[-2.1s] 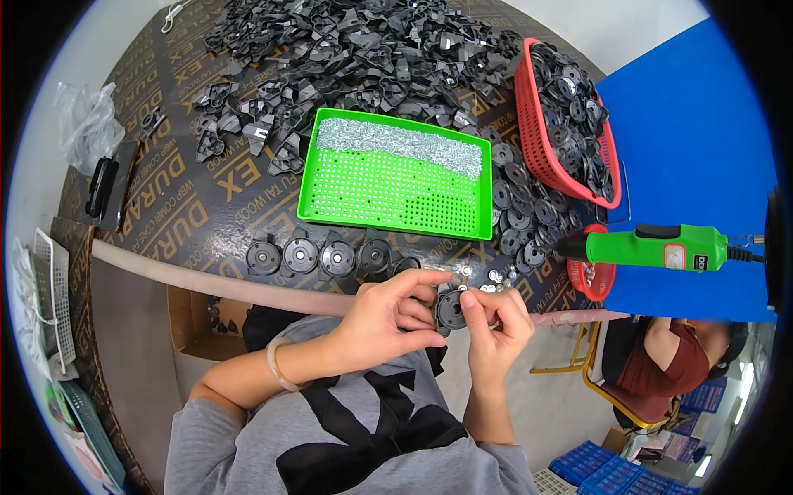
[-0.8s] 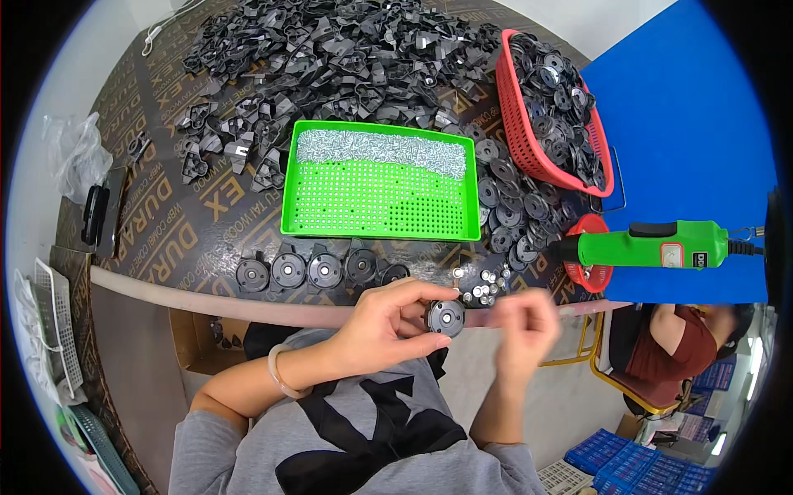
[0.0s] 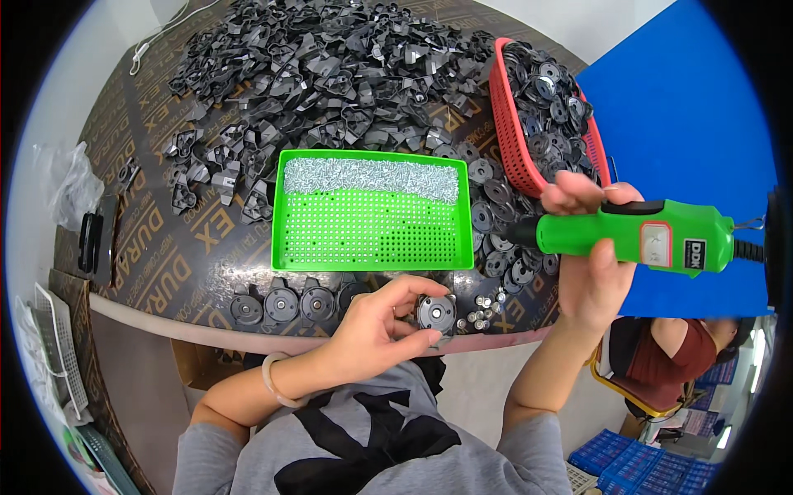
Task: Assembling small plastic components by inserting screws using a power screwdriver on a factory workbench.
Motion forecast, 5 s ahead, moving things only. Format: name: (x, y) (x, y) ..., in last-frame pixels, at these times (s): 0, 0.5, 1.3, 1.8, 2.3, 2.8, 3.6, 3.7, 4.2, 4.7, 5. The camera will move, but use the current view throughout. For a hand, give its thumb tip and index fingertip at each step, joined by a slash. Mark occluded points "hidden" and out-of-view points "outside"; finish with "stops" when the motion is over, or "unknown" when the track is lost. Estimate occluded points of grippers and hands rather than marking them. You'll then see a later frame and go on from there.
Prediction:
green power screwdriver: (629, 235) (587, 226) (574, 222) (598, 222) (621, 266) (623, 267) (568, 205) (567, 206) (643, 236) (613, 276) (608, 273)
round black plastic assembly: (435, 314) (432, 302) (422, 278) (423, 279) (421, 282) (422, 282) (418, 279) (416, 280) (424, 283) (425, 287) (425, 291)
left hand: (435, 332)/(443, 288) (438, 327)/(440, 279) (431, 303)/(430, 251) (431, 302)/(430, 253) (425, 307)/(427, 259) (424, 309)/(429, 258) (427, 307)/(415, 258) (426, 308)/(414, 259) (422, 314)/(428, 259) (426, 313)/(429, 265) (427, 314)/(429, 269)
right hand: (602, 248)/(608, 174) (528, 203)/(550, 188) (519, 201)/(540, 188) (546, 205)/(568, 189) (559, 284)/(587, 252) (535, 296)/(582, 265) (509, 194)/(533, 178) (508, 193)/(533, 179) (596, 247)/(618, 213) (547, 286)/(589, 248) (532, 286)/(583, 251)

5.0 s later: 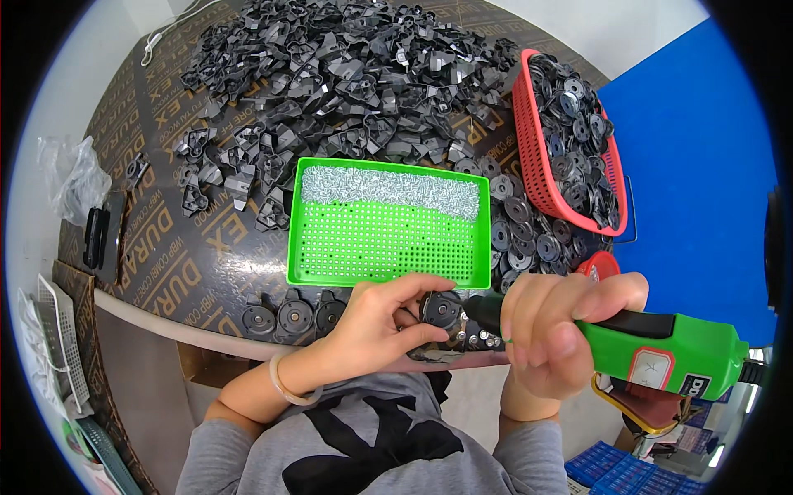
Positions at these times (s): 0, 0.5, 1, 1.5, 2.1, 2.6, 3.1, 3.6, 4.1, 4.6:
green power screwdriver: (634, 346) (630, 298) (642, 316) (655, 338) (613, 386) (612, 393) (645, 348) (638, 354) (632, 335) (599, 258)
round black plastic assembly: (441, 309) (439, 305) (438, 300) (436, 300) (437, 304) (436, 312) (180, 377) hidden hidden hidden
left hand: (441, 333)/(447, 288) (437, 332)/(443, 282) (445, 329)/(443, 277) (434, 331)/(439, 279) (441, 331)/(441, 285) (441, 339)/(439, 294) (195, 396)/(182, 361) (389, 346)/(375, 314) (403, 341)/(407, 317) (415, 349)/(432, 323)
right hand: (557, 331)/(605, 295) (579, 258)/(608, 235) unknown

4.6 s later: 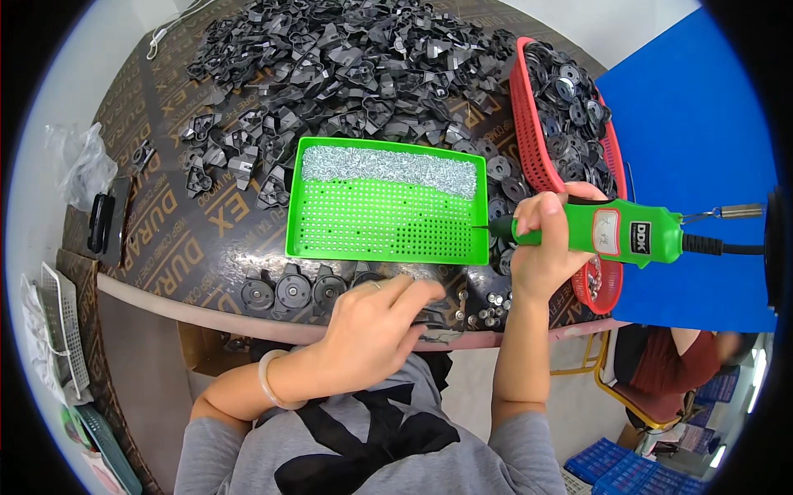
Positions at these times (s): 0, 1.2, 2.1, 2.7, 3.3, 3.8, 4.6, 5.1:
green power screwdriver: (595, 229) (613, 365) (595, 364) (591, 356) (579, 204) (580, 209) (606, 344) (600, 345)
left hand: (412, 326)/(429, 299) (445, 346)/(456, 305) (446, 347)/(457, 305) (447, 347)/(456, 305) (445, 342)/(458, 295) (445, 339)/(447, 293) (440, 335)/(447, 286) (439, 335)/(447, 290)
right hand: (548, 195)/(570, 181) (553, 347)/(593, 317) (532, 342)/(572, 323) (515, 340)/(561, 314) (522, 174)/(546, 160) (520, 176)/(545, 163) (544, 331)/(575, 292) (532, 330)/(565, 291)

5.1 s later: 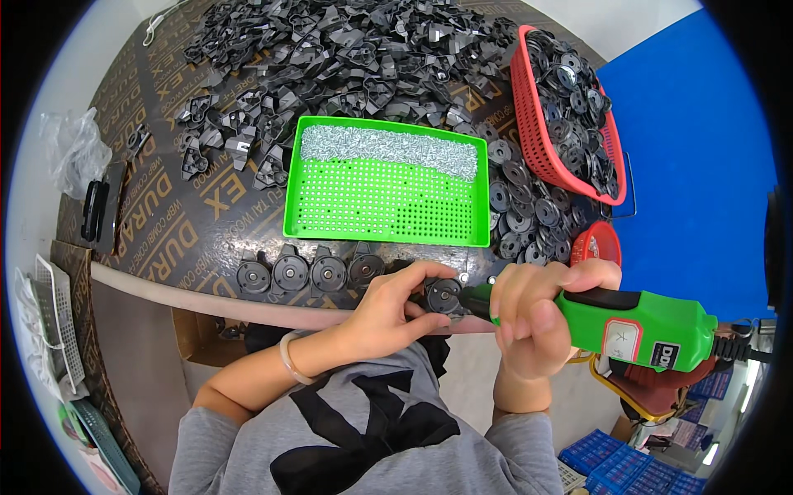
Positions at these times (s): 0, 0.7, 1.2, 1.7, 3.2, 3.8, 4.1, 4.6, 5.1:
green power screwdriver: (610, 324) (617, 335) (603, 348) (603, 350) (639, 316) (551, 222) (551, 223) (554, 234) (568, 237)
left hand: (441, 319)/(449, 273) (436, 302)/(450, 283) (441, 302)/(451, 275) (445, 321)/(452, 276) (448, 330)/(452, 280) (446, 330)/(445, 278) (447, 330)/(445, 277) (449, 329)/(439, 248) (447, 333)/(436, 239)
right hand: (543, 308)/(574, 269) (559, 316)/(590, 282) (533, 330)/(572, 298) (537, 330)/(574, 301) (567, 289)/(602, 251) (463, 198)/(505, 173) (462, 199)/(505, 173) (468, 204)/(514, 183) (498, 208)/(541, 188)

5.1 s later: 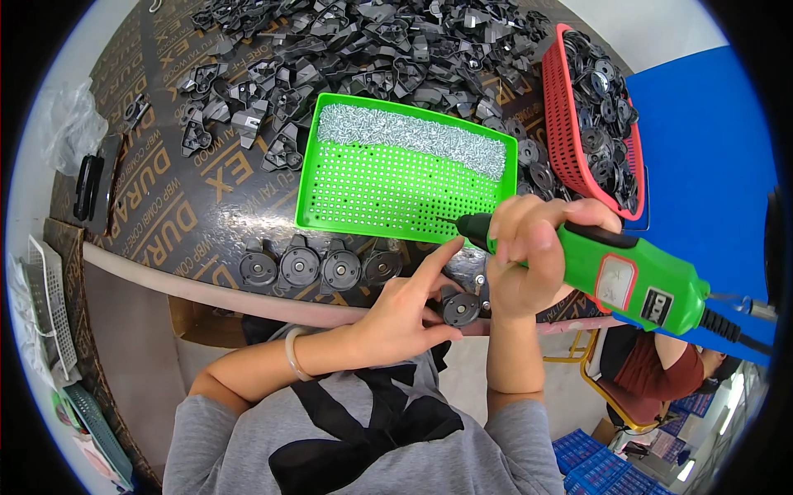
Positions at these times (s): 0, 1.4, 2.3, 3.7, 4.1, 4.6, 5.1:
green power screwdriver: (607, 267) (646, 329) (612, 405) (649, 337) (652, 335) (615, 218) (603, 208)
round black plastic assembly: (382, 266) (382, 266) (382, 266) (382, 266) (382, 263) (434, 326) (434, 310)
left hand: (458, 335)/(456, 238) (461, 335)/(470, 285) (459, 331)/(465, 285) (253, 315)/(241, 307) (378, 279)/(364, 257) (434, 333)/(421, 312) (445, 316)/(454, 298)
right hand: (544, 227)/(585, 209) (605, 305)/(647, 271) (524, 388)/(589, 365) (649, 338)/(650, 276) (654, 339)/(663, 277) (564, 178)/(587, 155) (548, 163)/(570, 147)

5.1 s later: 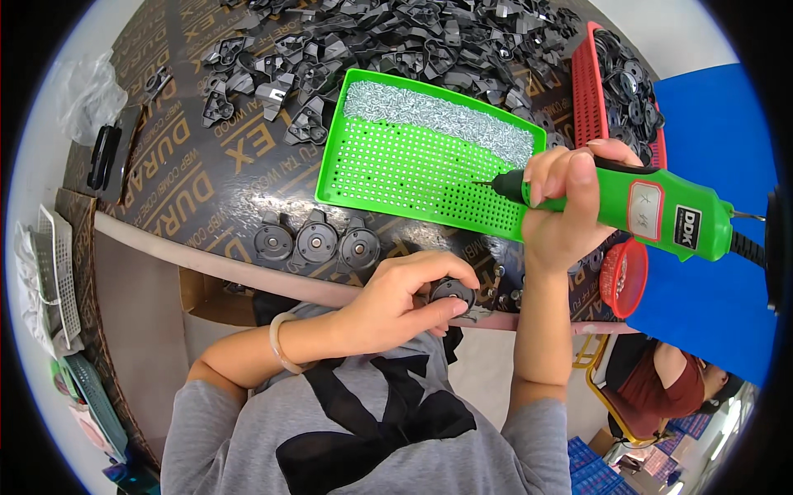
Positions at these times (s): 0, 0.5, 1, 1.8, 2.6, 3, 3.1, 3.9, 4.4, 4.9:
green power screwdriver: (632, 203) (672, 254) (644, 377) (634, 377) (680, 323) (633, 199) (629, 195) (668, 345) (644, 341) (640, 340)
round black plastic assembly: (452, 298) (455, 282) stops
left hand: (463, 305)/(473, 287) (455, 313)/(470, 263) (458, 308)/(469, 258) (453, 309)/(467, 258) stops
right hand: (580, 152)/(601, 139) (646, 216)/(660, 178) (607, 387)/(640, 326) (550, 365)/(622, 325) (633, 306)/(658, 248) (564, 145)/(589, 130) (563, 143)/(586, 127) (616, 335)/(661, 269) (557, 317)/(617, 270) (544, 307)/(604, 275)

